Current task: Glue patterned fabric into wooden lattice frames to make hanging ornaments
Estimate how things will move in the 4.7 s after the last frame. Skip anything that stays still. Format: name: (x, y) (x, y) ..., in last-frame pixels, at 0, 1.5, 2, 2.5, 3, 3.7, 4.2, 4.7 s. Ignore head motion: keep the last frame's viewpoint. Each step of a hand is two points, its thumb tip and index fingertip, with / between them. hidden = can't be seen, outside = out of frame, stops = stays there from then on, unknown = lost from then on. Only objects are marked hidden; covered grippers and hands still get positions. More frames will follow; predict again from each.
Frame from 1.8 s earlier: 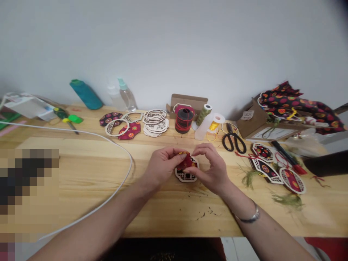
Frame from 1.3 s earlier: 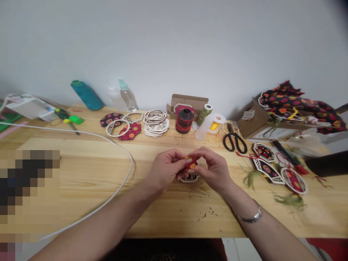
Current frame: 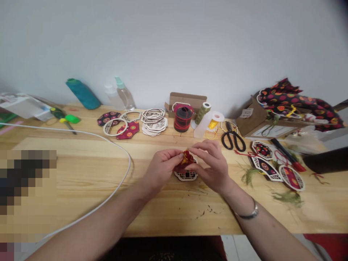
red patterned fabric scrap: (186, 160) (183, 152) (187, 159) (186, 159) (184, 163) (182, 159) (191, 154) (295, 139)
left hand: (191, 155)/(192, 156) (180, 150)/(186, 144) (183, 158)/(190, 157) (190, 156)/(186, 155) (191, 160)/(196, 159) (168, 135)/(198, 153) (163, 130)/(188, 140) (167, 136)/(175, 138)
right hand: (186, 165)/(187, 149) (183, 174)/(178, 173) (180, 180)/(177, 180) (188, 161)/(185, 151) (189, 164)/(185, 157) (191, 160)/(184, 155) (199, 156)/(189, 151) (286, 141)/(284, 144)

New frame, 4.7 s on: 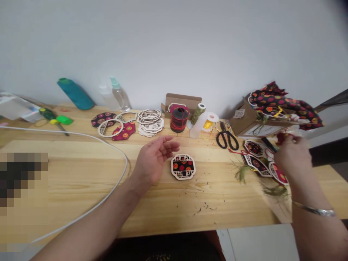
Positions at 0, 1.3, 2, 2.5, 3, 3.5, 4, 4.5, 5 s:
red patterned fabric scrap: (282, 138) (276, 141) stops
left hand: (165, 136)/(172, 138) (184, 181)/(181, 146) (182, 179)/(181, 148) (183, 179)/(181, 148) (183, 178)/(182, 148) (182, 178)/(182, 149) (182, 178)/(183, 149) (173, 162)/(177, 146) (172, 164)/(179, 148)
right hand: (275, 139)/(273, 142) (190, 176)/(187, 149) (190, 175)/(186, 147) (190, 175)/(186, 150) (191, 175)/(185, 148) (192, 176)/(187, 147) (191, 177)/(185, 151) stops

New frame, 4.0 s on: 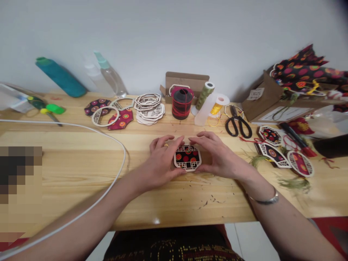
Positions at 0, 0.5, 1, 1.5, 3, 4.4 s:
left hand: (185, 169)/(186, 138) (175, 152)/(179, 135) (174, 155)/(181, 137) (183, 168)/(179, 135) (184, 169)/(181, 130) (184, 172)/(182, 133)
right hand: (195, 169)/(188, 140) (195, 168)/(188, 139) (195, 169)/(187, 138) (195, 169)/(187, 139) (199, 167)/(193, 132) (197, 171)/(190, 134)

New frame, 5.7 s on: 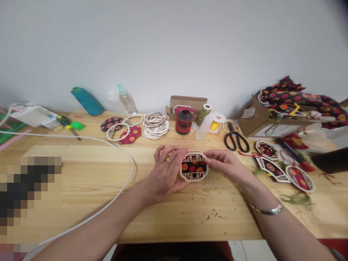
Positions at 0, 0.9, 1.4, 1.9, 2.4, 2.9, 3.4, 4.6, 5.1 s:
octagonal lattice ornament with black patterned fabric: (194, 167) (194, 164) (194, 164) (192, 166) (191, 162) (189, 159) (190, 160) (193, 172) (193, 169)
left hand: (186, 176)/(189, 149) (184, 165)/(181, 147) (184, 165)/(190, 159) (187, 163)/(189, 159) (183, 158)/(185, 155) (181, 156)/(185, 155) (183, 156)/(186, 156) (187, 167)/(192, 164) (182, 160)/(185, 157)
right hand: (204, 160)/(197, 158) (204, 162)/(202, 162) (204, 164)/(201, 163) (207, 154)/(198, 155) (206, 156)/(207, 163) (209, 154)/(207, 165) (207, 154)/(206, 164) (203, 162)/(201, 164) (203, 160)/(201, 164)

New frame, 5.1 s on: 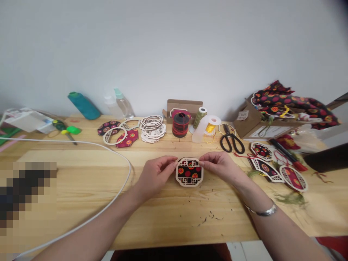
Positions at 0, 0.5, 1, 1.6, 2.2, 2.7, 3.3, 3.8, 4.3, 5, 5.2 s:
stack of wooden lattice frames: (153, 125) (153, 125) (153, 125) (151, 126) (152, 129) (150, 127) (156, 128) (160, 136) (156, 131) (156, 131) (160, 134)
left hand: (178, 162)/(181, 159) (174, 160)/(177, 156) (156, 136)/(157, 126) (154, 130)/(153, 130) (153, 141)/(156, 139) (148, 136)/(153, 131) (153, 127)/(154, 129) (161, 136)/(160, 129) (157, 131)/(155, 125) (157, 131)/(153, 123) (157, 130)/(155, 131)
right hand: (199, 162)/(197, 166) (196, 162)/(192, 165) (197, 163)/(192, 166) (198, 158)/(195, 163) (199, 158)/(195, 161) (199, 158)/(196, 162) (194, 192)/(188, 149) (191, 191)/(184, 152) (195, 171)/(191, 148) (195, 170)/(190, 152) (196, 167)/(193, 150)

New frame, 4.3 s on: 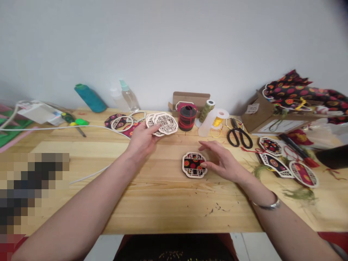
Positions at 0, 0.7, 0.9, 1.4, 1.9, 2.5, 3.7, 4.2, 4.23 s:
stack of wooden lattice frames: (163, 124) (162, 123) (167, 127) (197, 148) (196, 150) (197, 146) (197, 151) (194, 146) (193, 146)
left hand: (163, 124)/(161, 118) (164, 124)/(159, 116) (164, 123)/(162, 123) (193, 139)/(193, 136) (190, 145)/(192, 141) (188, 144)/(192, 139) (195, 152)/(193, 147) (190, 147)/(188, 142) (190, 147)/(188, 143)
right hand: (202, 164)/(198, 142) (202, 163)/(197, 145) (203, 160)/(200, 144) (212, 152)/(207, 148) (211, 147)/(205, 144) (218, 140)/(214, 146) (209, 146)/(205, 141) (235, 134)/(232, 130) (233, 135)/(230, 131)

